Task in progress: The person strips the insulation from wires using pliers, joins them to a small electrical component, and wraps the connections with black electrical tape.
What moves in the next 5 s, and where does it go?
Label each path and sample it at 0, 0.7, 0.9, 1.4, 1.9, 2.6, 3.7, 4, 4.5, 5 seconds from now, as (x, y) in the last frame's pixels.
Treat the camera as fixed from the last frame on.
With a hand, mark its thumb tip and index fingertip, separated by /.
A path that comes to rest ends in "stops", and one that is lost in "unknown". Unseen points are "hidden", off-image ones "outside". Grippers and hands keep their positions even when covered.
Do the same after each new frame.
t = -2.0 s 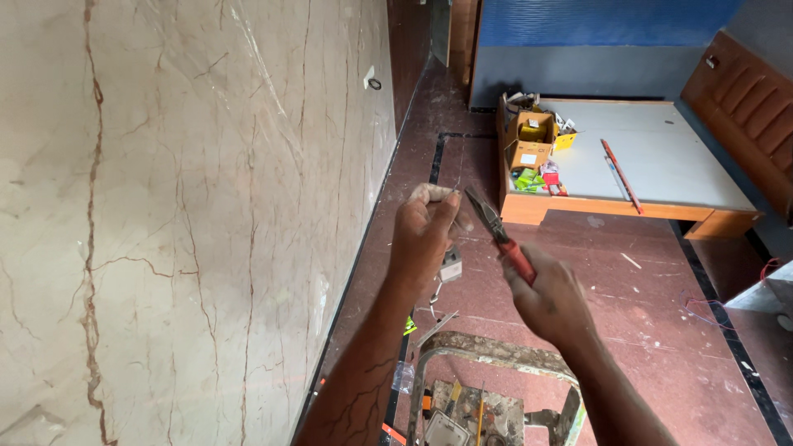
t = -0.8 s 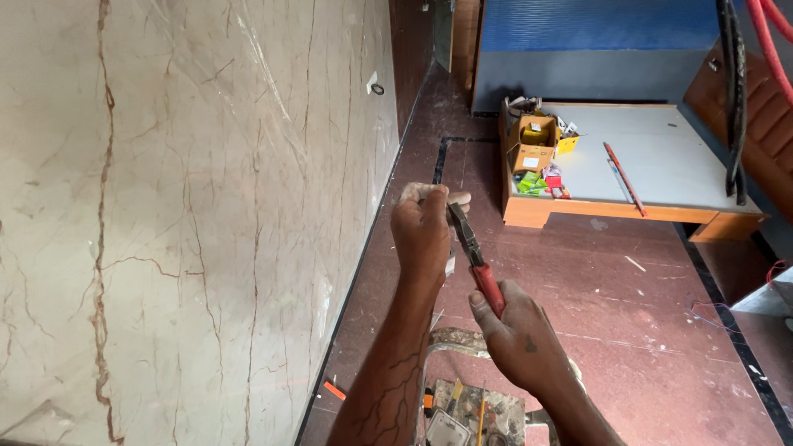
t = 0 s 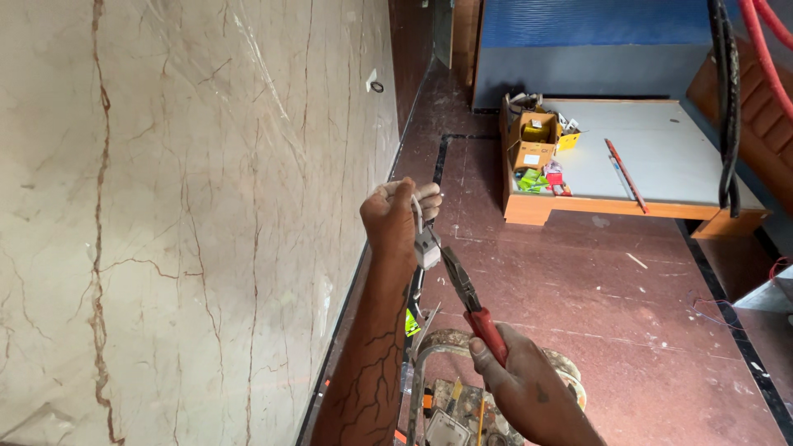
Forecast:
red-handled pliers: (475, 310) (492, 265) (491, 266) (545, 186) (540, 194) (510, 234) (520, 252) (506, 286) stops
white LED panel light with driver box and leads: (428, 249) (450, 265) (448, 271) (458, 280) (465, 288) (443, 279) (460, 286) (454, 281) (457, 291) (457, 292)
left hand: (410, 176)/(414, 181) (457, 225)/(461, 225) (456, 230)/(455, 230) (474, 247)/(473, 242) (479, 240)/(480, 237) (442, 220)/(444, 223) (457, 249)/(471, 266) (459, 241)/(469, 263) (477, 255)/(481, 271) (479, 260)/(481, 273)
right hand: (476, 344)/(486, 363) (489, 280)/(476, 294) (497, 286)/(480, 289) (499, 221)/(509, 218) (493, 227)/(506, 216) (474, 262)/(483, 263) (483, 277)/(488, 279) (495, 309)/(491, 317) (500, 306)/(501, 304) (503, 308)/(510, 315)

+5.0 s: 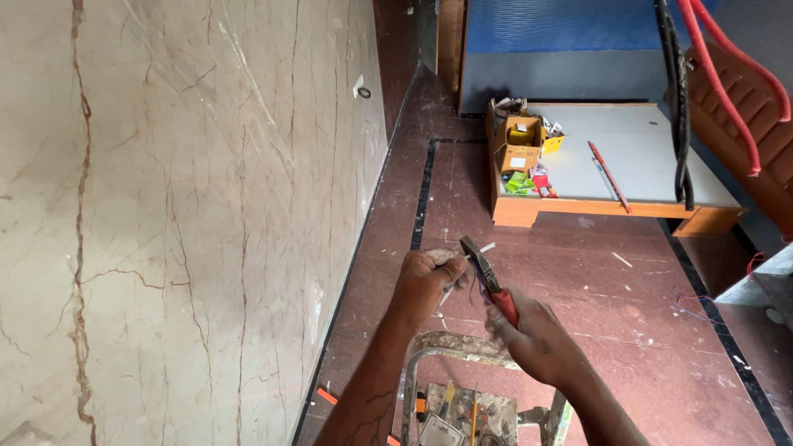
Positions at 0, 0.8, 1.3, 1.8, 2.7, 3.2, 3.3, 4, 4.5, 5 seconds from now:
red-handled pliers: (493, 287) (511, 296) (544, 249) (539, 220) (494, 282) (492, 277) (492, 276) (494, 272) (494, 277) (504, 273)
white LED panel light with driver box and leads: (446, 294) (450, 285) (442, 286) (461, 304) (455, 280) (457, 287) (458, 290) (459, 296) stops
left hand: (466, 261)/(469, 274) (463, 249)/(463, 258) (455, 258)/(451, 262) (484, 270)/(474, 289) (459, 233)/(459, 245) (458, 241)/(460, 254) (460, 243)/(461, 259) (470, 257)/(463, 273) (493, 268)/(450, 279) (477, 249)/(458, 272)
right hand: (491, 308)/(498, 315) (493, 302)/(482, 296) (506, 258)/(510, 251) (503, 235)/(508, 225) (484, 311)/(480, 299) (488, 300)/(484, 294) (488, 297)/(488, 298) (495, 294)/(493, 297) (490, 298)/(494, 309) (492, 279)/(478, 296)

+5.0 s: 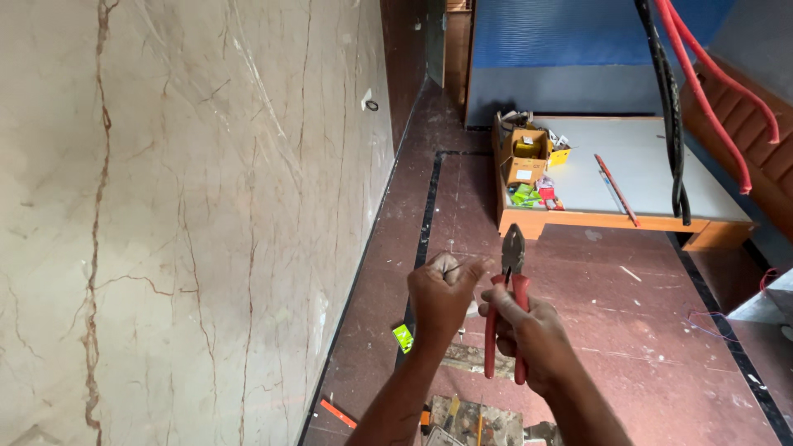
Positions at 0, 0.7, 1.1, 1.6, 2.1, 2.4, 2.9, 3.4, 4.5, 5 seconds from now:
red-handled pliers: (511, 286) (512, 287) (515, 289) (505, 287) (505, 293) (496, 291) (511, 295) (522, 330) (503, 370) (503, 370)
white LED panel light with driver box and leads: (468, 308) (474, 295) (470, 295) (467, 300) (457, 327) (462, 315) (442, 301) (404, 327) (446, 269) (453, 280)
left hand: (483, 262)/(465, 284) (467, 261)/(474, 266) (470, 256)/(473, 267) (471, 261)/(473, 272) (504, 301)/(465, 295) (493, 284)/(457, 291) (454, 259)/(417, 279) (399, 238)/(404, 240) (459, 225)/(460, 225) (470, 189)/(475, 189)
right hand: (499, 292)/(485, 309) (509, 319)/(506, 310) (511, 317)/(507, 295) (506, 308)/(514, 320) (502, 313)/(513, 321) (487, 309)/(492, 322) (507, 291)/(488, 304) (506, 328)/(499, 319) (488, 238)/(493, 216) (530, 225)/(507, 237)

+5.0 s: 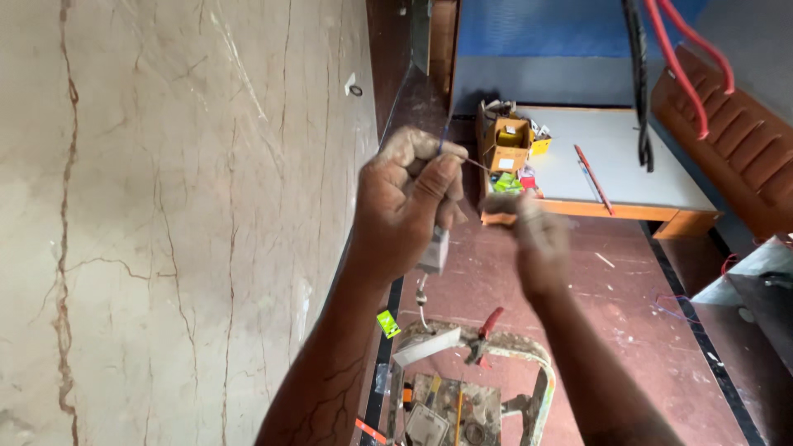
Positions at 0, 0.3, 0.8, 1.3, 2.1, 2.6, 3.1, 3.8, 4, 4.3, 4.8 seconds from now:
red-handled pliers: (481, 339) (475, 348) (482, 333) (482, 333) (482, 333) (466, 344) (475, 259) (486, 241) (502, 213) (522, 192) (588, 110)
white LED panel light with driver box and leads: (434, 250) (397, 253) (418, 247) (451, 296) (391, 271) (337, 272) (378, 257) (383, 236) (391, 248) (394, 262) (419, 225)
twisted black electrical wires: (641, 84) (641, 84) (641, 84) (596, 67) (541, 24) (568, 111) (545, 15) (561, 5) outside outside outside
left hand: (451, 160)/(456, 162) (405, 158)/(413, 162) (434, 153)/(440, 155) (525, 119)/(486, 133) (537, 79)/(561, 46) (514, 91)/(511, 66) (527, 32)/(503, 10) (543, 12)/(523, 0) outside outside outside
right hand: (509, 202)/(487, 215) (439, 304)/(446, 291) (502, 247)/(498, 233) (642, 104)/(647, 88) (585, 104)/(576, 92) (462, 370)/(434, 338) (490, 223)/(477, 230) (480, 207)/(471, 200) (489, 192)/(479, 188) (507, 206)/(487, 193) (551, 157)/(537, 162)

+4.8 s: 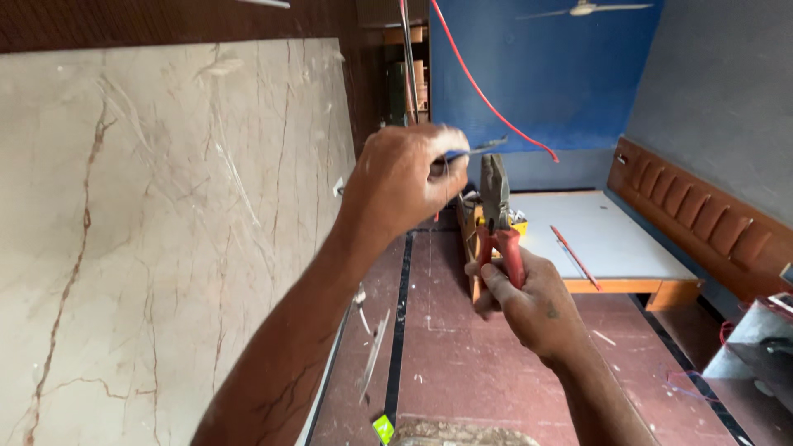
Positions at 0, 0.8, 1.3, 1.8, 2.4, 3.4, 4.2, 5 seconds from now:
red-handled pliers: (498, 232) (518, 192) (511, 208) (492, 226) (433, 240) (388, 252) (416, 379) (414, 426)
white LED panel light with driver box and leads: (370, 334) (405, 255) (400, 260) (364, 280) (322, 322) (346, 320) (355, 353) (361, 352)
twisted black electrical wires: (471, 151) (448, 91) (449, 94) (424, 123) (396, 141) (372, 166) (388, 211) (387, 204)
left hand: (464, 161)/(460, 152) (497, 149)/(494, 146) (494, 161)/(487, 167) (463, 191)/(460, 186) (453, 249)/(411, 220) (399, 215)/(380, 226) (374, 237)/(380, 217) (379, 231)/(377, 196)
right hand: (480, 267)/(474, 269) (484, 244)/(465, 254) (483, 247)/(463, 250) (474, 254)/(471, 258) (452, 267)/(453, 283) (438, 275)/(442, 290) (435, 371)/(429, 370) (413, 441)/(434, 414)

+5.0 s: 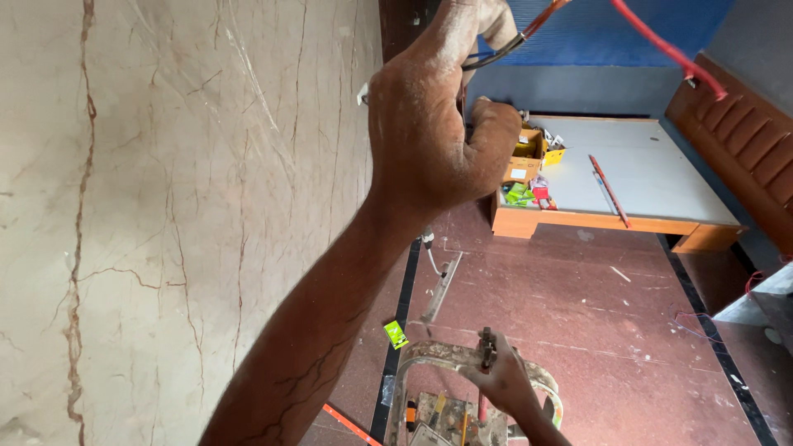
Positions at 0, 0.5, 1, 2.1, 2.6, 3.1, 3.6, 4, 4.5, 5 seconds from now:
red-handled pliers: (484, 369) (477, 355) (454, 357) stops
white LED panel light with driver box and leads: (440, 280) (416, 316) (429, 281) (413, 307) (399, 328) (351, 333) (352, 341) (374, 335) (367, 333) (378, 308)
twisted black electrical wires: (502, 52) (503, 53) (510, 55) (473, 25) (465, 107) (433, 42) (419, 36) (429, 32) (460, 38) (442, 33)
left hand: (483, 98)/(499, 26) (487, 92)/(498, 44) (483, 109)/(502, 11) (518, 105)/(522, 61) (455, 77)/(441, 86) (457, 136)/(454, 116) (446, 144)/(456, 119) (467, 134)/(462, 122) (460, 140)/(470, 121) (436, 143)/(460, 118)
right hand: (453, 363)/(476, 338) (464, 372)/(467, 354) (483, 342)/(473, 318) (540, 68)/(539, 86) (561, 106)/(531, 107) (488, 156)/(497, 149) (480, 153)/(484, 148) (495, 148)/(499, 139) (491, 157)/(489, 169) (469, 136)/(477, 129)

